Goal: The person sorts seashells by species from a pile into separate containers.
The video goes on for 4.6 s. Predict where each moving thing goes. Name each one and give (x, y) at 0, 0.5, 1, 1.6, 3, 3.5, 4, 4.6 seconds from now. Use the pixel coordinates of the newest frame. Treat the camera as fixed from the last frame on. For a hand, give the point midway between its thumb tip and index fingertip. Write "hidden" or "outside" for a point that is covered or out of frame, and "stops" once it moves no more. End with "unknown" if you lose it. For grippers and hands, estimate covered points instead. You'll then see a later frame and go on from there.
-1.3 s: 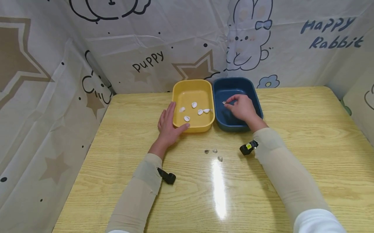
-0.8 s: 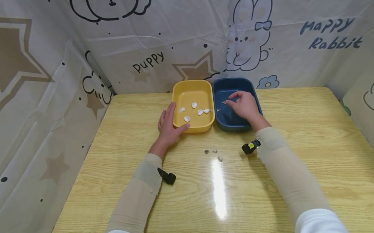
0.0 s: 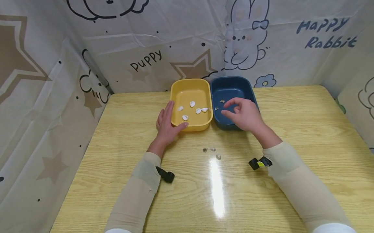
small brown and white seashell: (219, 157) (219, 157) (219, 157) (219, 157) (217, 156) (219, 153) (220, 139) (223, 115)
right hand: (222, 110) (222, 125) (220, 141) (218, 152) (216, 156) (218, 152) (220, 139) (222, 116)

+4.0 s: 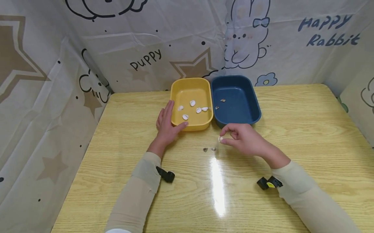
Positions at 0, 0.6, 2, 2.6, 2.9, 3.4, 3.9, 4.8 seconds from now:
small brown and white seashell: (221, 138) (223, 114) (226, 96) (224, 108) stops
right hand: (220, 139) (222, 115) (226, 96) (226, 95) (225, 95) (220, 102) (218, 113) (216, 132)

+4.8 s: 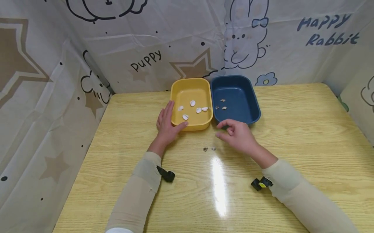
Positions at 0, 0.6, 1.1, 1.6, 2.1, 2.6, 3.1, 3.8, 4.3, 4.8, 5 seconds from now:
right hand: (216, 131) (215, 141) (212, 146) (212, 149) (213, 151) (215, 150) (214, 152) (211, 149) (211, 149) (213, 147) (213, 145)

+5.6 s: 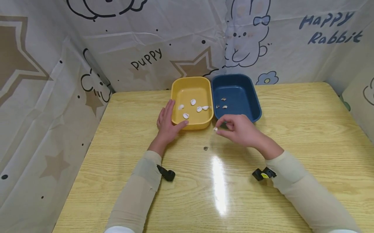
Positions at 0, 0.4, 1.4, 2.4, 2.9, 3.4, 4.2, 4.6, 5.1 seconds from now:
small pale seashell: (216, 129) (220, 114) (233, 94) (234, 97) (227, 104) stops
right hand: (215, 130) (220, 115) (232, 94) (233, 95) (233, 95) (228, 102) (219, 117) (213, 124) (207, 135)

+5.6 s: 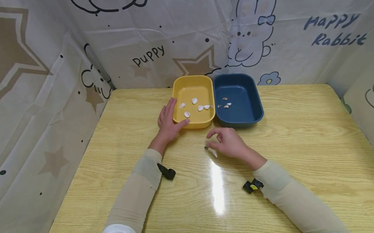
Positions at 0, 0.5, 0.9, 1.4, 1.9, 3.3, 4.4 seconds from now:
small dark seashell: (206, 148) (206, 148) (207, 147) (207, 148) (207, 148) (221, 114) (238, 91)
right hand: (206, 141) (206, 147) (205, 147) (206, 148) (207, 147) (220, 115) (237, 92)

